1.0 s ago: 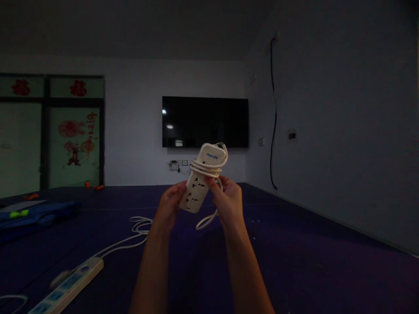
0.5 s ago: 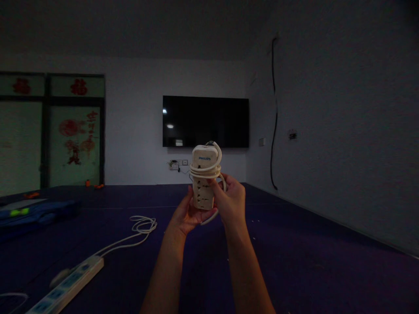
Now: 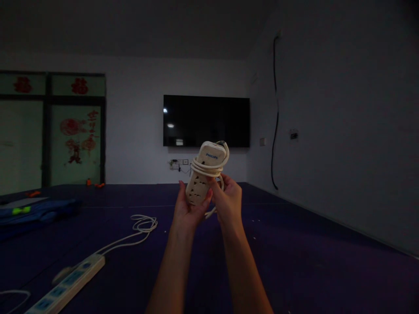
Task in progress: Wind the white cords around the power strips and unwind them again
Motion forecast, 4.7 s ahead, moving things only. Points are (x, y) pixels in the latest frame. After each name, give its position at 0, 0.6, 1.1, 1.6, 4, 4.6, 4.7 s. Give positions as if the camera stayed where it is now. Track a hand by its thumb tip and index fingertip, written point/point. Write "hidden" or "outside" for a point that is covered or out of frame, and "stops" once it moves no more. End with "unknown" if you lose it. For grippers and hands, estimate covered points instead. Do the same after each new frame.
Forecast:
short white Philips power strip with cord: (206, 173) (197, 176) (194, 179) (193, 182) (165, 186) (176, 202) (179, 206)
left hand: (184, 180)/(195, 180) (176, 176)/(177, 181) (178, 178)/(171, 184) (182, 182)/(171, 183) unknown
right hand: (209, 176)/(211, 175) (201, 182)/(203, 187) (194, 191)/(200, 191) (195, 186)/(197, 192) (178, 211)/(178, 217) (179, 213)/(188, 210) (180, 205)/(191, 208)

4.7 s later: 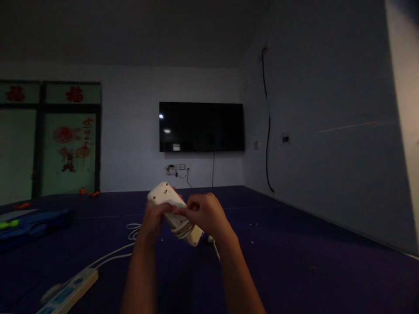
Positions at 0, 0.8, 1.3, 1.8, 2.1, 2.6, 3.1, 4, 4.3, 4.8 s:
short white Philips power strip with cord: (174, 214) (176, 227) (169, 218) (159, 204) (154, 203) (167, 194) (175, 193) (162, 192) (165, 192) (172, 191)
left hand: (174, 207)/(174, 191) (164, 205)/(176, 186) (154, 197)/(162, 186) (140, 202)/(143, 195) (135, 202)/(133, 197) (148, 192)/(150, 190) (160, 189)/(159, 195) (148, 193)/(149, 198) (152, 192)/(153, 197) (159, 191)/(159, 196)
right hand: (175, 212)/(186, 215) (184, 195)/(191, 211) (189, 191)/(183, 207) (171, 217)/(165, 210) (159, 222)/(151, 206) (164, 210)/(163, 202) (182, 196)/(175, 197) (171, 203)/(170, 205) (172, 202)/(180, 202) (180, 198)/(184, 207)

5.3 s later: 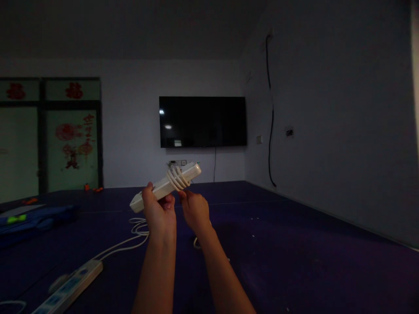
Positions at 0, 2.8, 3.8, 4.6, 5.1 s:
short white Philips power strip with cord: (166, 186) (177, 193) (157, 185) (176, 198) (178, 216)
left hand: (152, 184)/(154, 190) (157, 182)/(160, 179) (151, 177)/(150, 183) (179, 195)/(177, 189) (170, 202)/(171, 199)

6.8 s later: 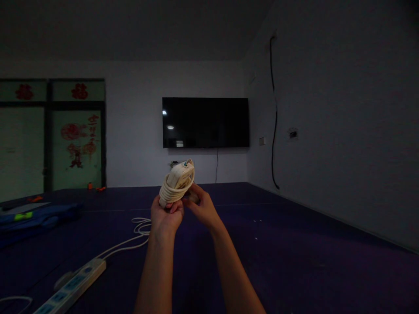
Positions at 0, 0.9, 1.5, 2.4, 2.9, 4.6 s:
short white Philips power strip with cord: (177, 183) (195, 188) (233, 187) (277, 247) (273, 248) (276, 246)
left hand: (167, 193)/(164, 197) (181, 186)/(187, 187) (183, 192)/(184, 193) (158, 183)/(161, 182) (149, 186)/(152, 184) (145, 188)/(148, 187)
right hand: (182, 200)/(180, 188) (188, 188)/(192, 185) (226, 186)/(231, 187) (267, 246)/(271, 238) (271, 234)/(281, 245) (272, 239)/(274, 228)

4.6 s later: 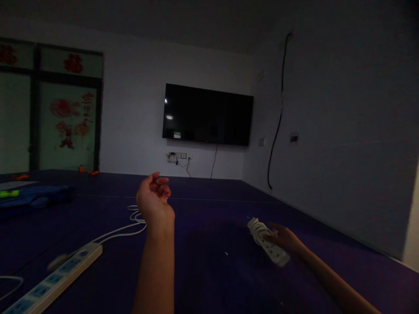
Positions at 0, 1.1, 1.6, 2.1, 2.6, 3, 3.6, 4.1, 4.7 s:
short white Philips power strip with cord: (268, 242) (269, 243) (266, 239) (263, 235) (262, 234) (263, 235) (269, 234) (266, 235) (263, 235)
left hand: (154, 178)/(157, 176) (202, 194)/(206, 195) (189, 297)/(195, 290) (188, 309)/(196, 306) (188, 309)/(196, 308) stops
right hand: (265, 236)/(267, 226) (276, 239)/(278, 240) unknown

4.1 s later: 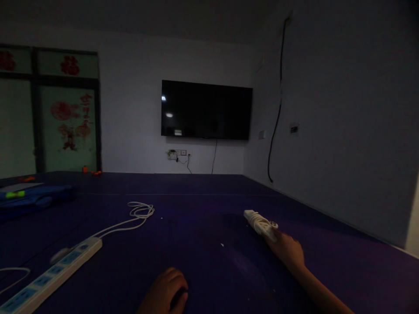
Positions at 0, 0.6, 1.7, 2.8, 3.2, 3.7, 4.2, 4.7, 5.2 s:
right hand: (266, 234)/(271, 232) (264, 233)/(269, 224) (248, 238)/(246, 235) (249, 231)/(248, 224) (249, 233)/(247, 231) (242, 237)/(239, 238) (239, 240)/(238, 245) (240, 240)/(239, 245) (252, 232)/(249, 228)

